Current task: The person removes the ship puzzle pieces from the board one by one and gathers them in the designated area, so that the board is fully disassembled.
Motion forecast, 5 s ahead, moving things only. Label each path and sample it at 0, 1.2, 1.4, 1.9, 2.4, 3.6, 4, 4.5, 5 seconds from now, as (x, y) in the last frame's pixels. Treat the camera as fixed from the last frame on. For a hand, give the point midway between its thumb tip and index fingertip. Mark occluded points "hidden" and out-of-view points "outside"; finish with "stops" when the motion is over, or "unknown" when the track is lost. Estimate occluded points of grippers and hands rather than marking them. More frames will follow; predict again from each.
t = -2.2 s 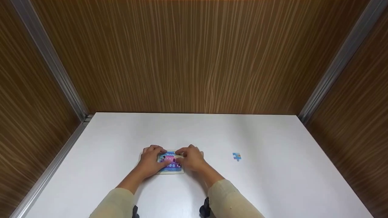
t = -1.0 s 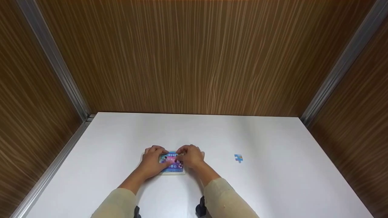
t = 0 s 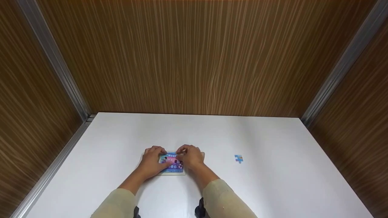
blue and pink puzzle piece with ship windows: (172, 156) (172, 155) (172, 155) (172, 156) (171, 156) (181, 155) (192, 156) (206, 157) (224, 160)
right hand: (180, 153) (181, 154) (181, 153) (179, 154) (178, 155) (187, 155) (198, 155) (212, 156) (230, 159)

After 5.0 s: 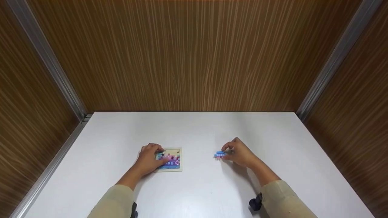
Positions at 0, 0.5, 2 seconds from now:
right hand: (226, 154) (229, 153) (210, 145)

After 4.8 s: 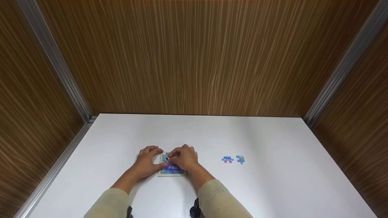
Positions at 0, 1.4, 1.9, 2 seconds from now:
right hand: (172, 157) (173, 153) (176, 151) (177, 151)

